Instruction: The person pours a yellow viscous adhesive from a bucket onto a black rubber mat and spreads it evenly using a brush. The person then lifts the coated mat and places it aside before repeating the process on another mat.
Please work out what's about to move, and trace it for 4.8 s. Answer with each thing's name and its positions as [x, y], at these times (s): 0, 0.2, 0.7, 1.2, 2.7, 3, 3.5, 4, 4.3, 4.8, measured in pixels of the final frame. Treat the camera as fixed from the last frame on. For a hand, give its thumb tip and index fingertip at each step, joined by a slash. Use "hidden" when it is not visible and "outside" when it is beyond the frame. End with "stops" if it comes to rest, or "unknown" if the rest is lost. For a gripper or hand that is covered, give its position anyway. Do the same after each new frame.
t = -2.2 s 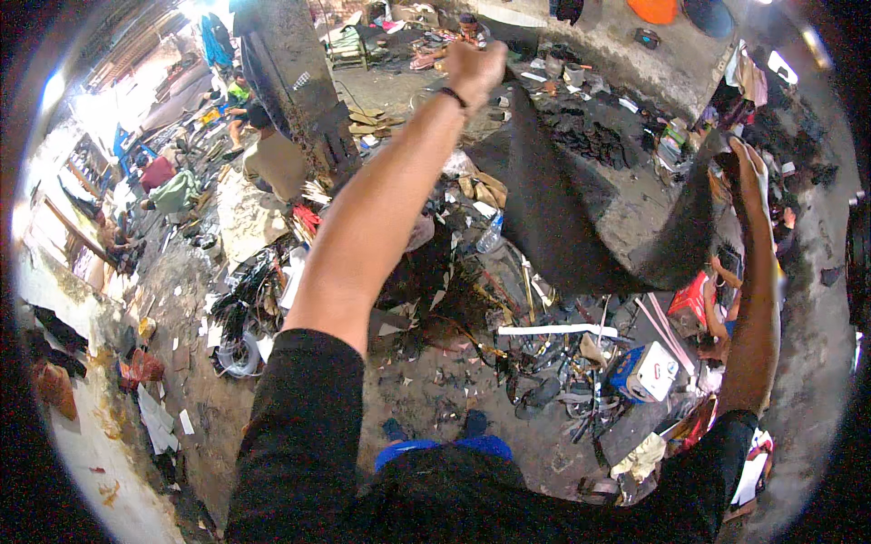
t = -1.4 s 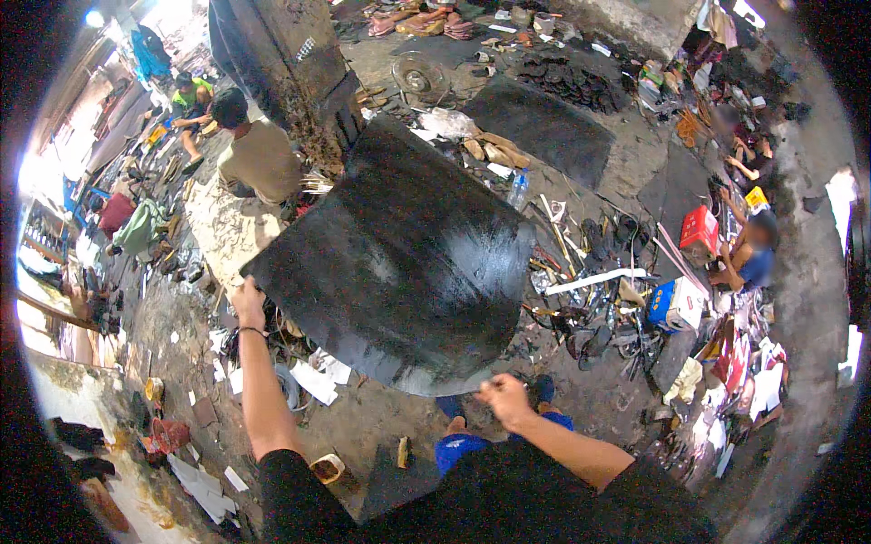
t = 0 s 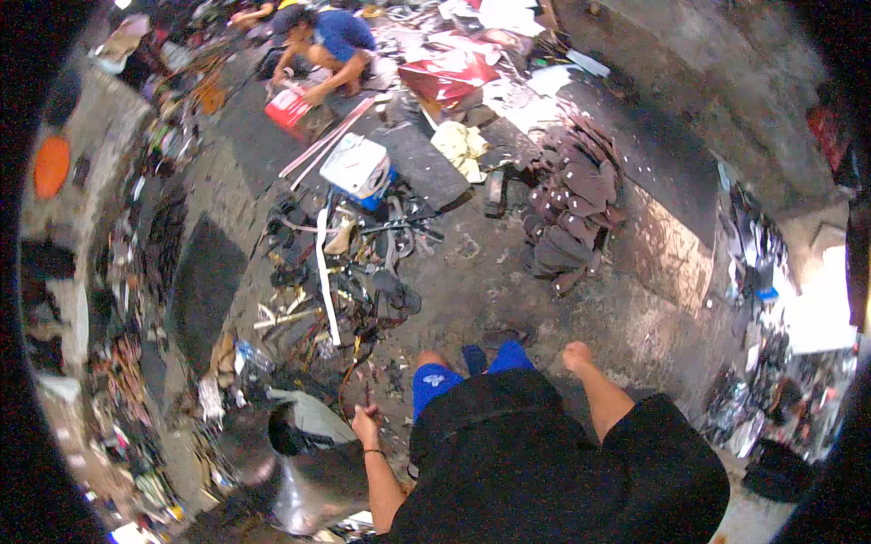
glue-stained square dark board: hidden [516, 131] [516, 131] [516, 131] [469, 113] [470, 115] [484, 113] [509, 70] hidden hidden
white tub of yellow adhesive: hidden hidden hidden hidden [506, 138] [504, 145] [523, 141] [578, 168] [598, 176] [590, 201]
left hand: [357, 403]/[372, 410] [367, 313]/[377, 329] [431, 208]/[431, 214] [506, 148]/[509, 134] [453, 114]/[448, 119] [451, 113]/[447, 117] [459, 98]/[456, 103] [502, 76]/[497, 76] [491, 114]/[496, 102] [576, 146]/[576, 165]
right hand: [569, 350]/[569, 350] [547, 314]/[550, 311] [520, 190]/[524, 195] [507, 150]/[512, 153] [515, 138]/[524, 131] [516, 137]/[515, 137] [541, 141]/[541, 142] [598, 179]/[599, 179] [609, 193]/[612, 196] [587, 236]/[585, 238]

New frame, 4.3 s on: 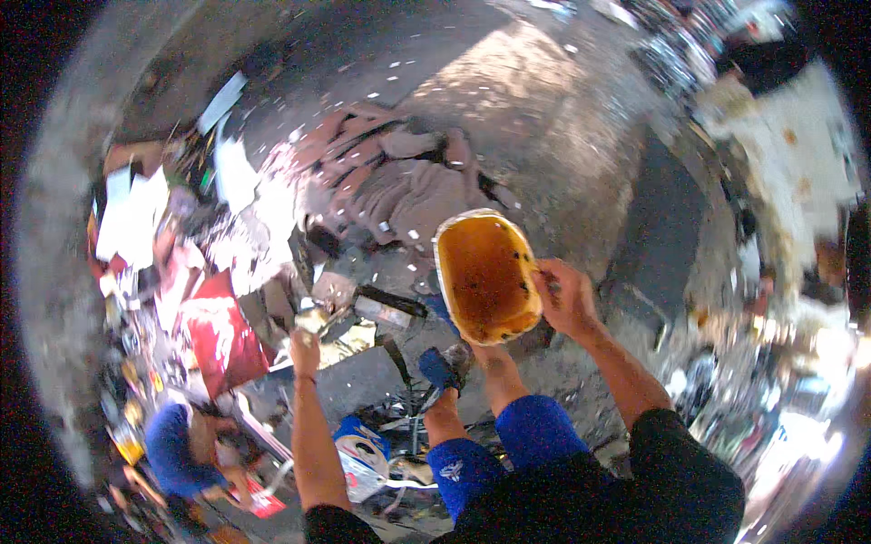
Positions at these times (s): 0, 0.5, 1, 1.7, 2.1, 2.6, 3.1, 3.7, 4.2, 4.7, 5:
white tub of yellow adhesive: [487, 277] [587, 388] [721, 337] [744, 224] [716, 198] [707, 200] [717, 195] [717, 193] [717, 192] [712, 182] [713, 166]
wide glue brush: hidden [660, 337] [660, 337] [660, 337] [660, 337] [638, 364] [693, 317] [717, 230] [719, 210] [708, 209] [695, 226]
left hand: [303, 340]/[285, 331] [491, 387]/[490, 349] [715, 319]/[695, 313] [754, 207]/[740, 206] [725, 188]/[714, 188] [708, 192]/[704, 188] [718, 191]/[716, 181] [718, 187]/[715, 180] [717, 186]/[715, 180] [713, 175]/[710, 175] [716, 160]/[706, 157]
right hand: [529, 278]/[530, 268] [621, 397]/[613, 387] [736, 361]/[732, 356] [762, 279]/[754, 278] [663, 339]/[662, 341] [639, 363]/[645, 364] [694, 318]/[695, 319] [720, 232]/[722, 233] [720, 216]/[724, 214] [709, 217]/[712, 212] [694, 228]/[698, 220]

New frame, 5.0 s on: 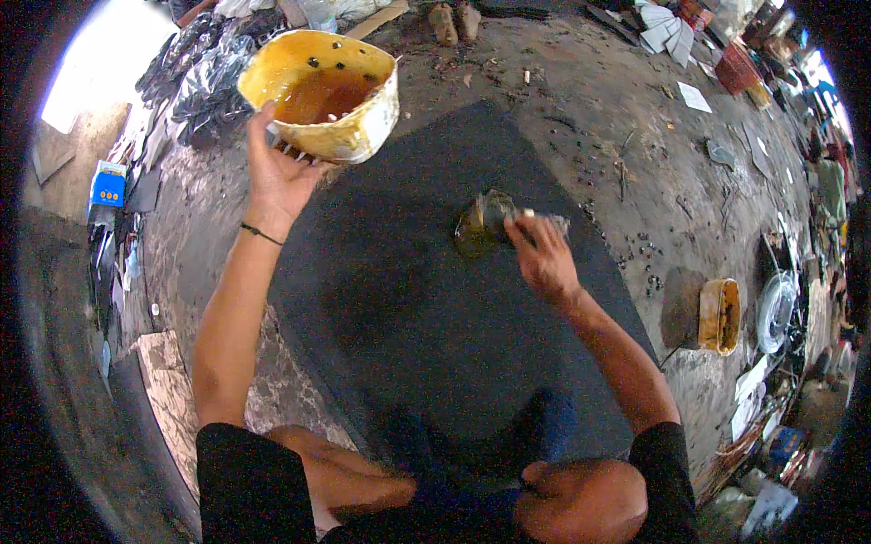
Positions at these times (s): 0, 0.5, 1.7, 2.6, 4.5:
white tub of yellow adhesive: [323, 98] [243, 196] hidden hidden hidden
wide glue brush: [528, 224] [573, 293] outside outside hidden
left hand: [268, 106]/[302, 111] [196, 235]/[226, 209] unknown
right hand: [527, 245]/[511, 220] [579, 288]/[579, 268] outside outside unknown

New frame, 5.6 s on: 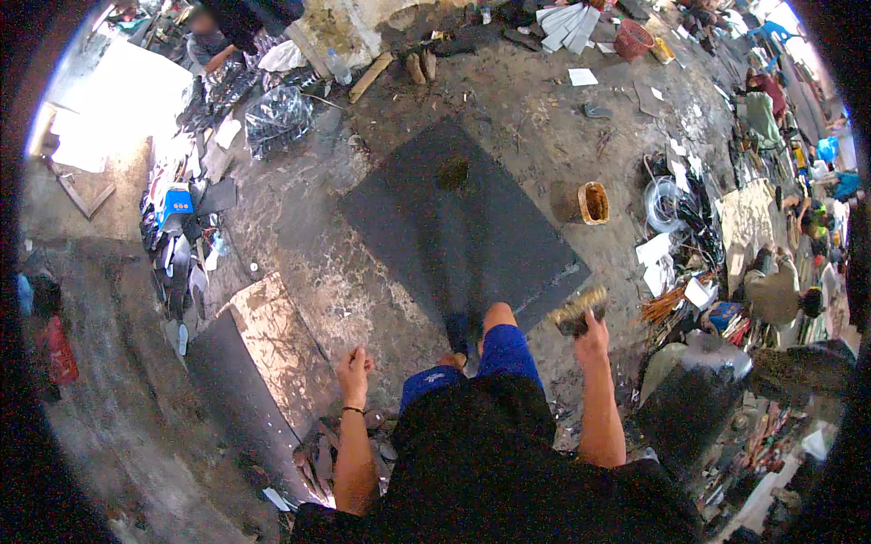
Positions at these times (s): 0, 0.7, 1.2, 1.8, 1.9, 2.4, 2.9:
wide glue brush: [578, 311] [523, 151] [554, 172] [465, 170] [493, 185] [549, 191] [509, 197]
left hand: [361, 351]/[365, 353] [430, 169]/[433, 165] [423, 147]/[424, 135] [379, 216]/[375, 193] unknown
right hand: [591, 310]/[589, 307] [529, 151]/[532, 152] [553, 173]/[559, 171] [475, 176]/[464, 175] [500, 191]/[487, 188] [544, 196]/[551, 193] [510, 193]/[516, 193]

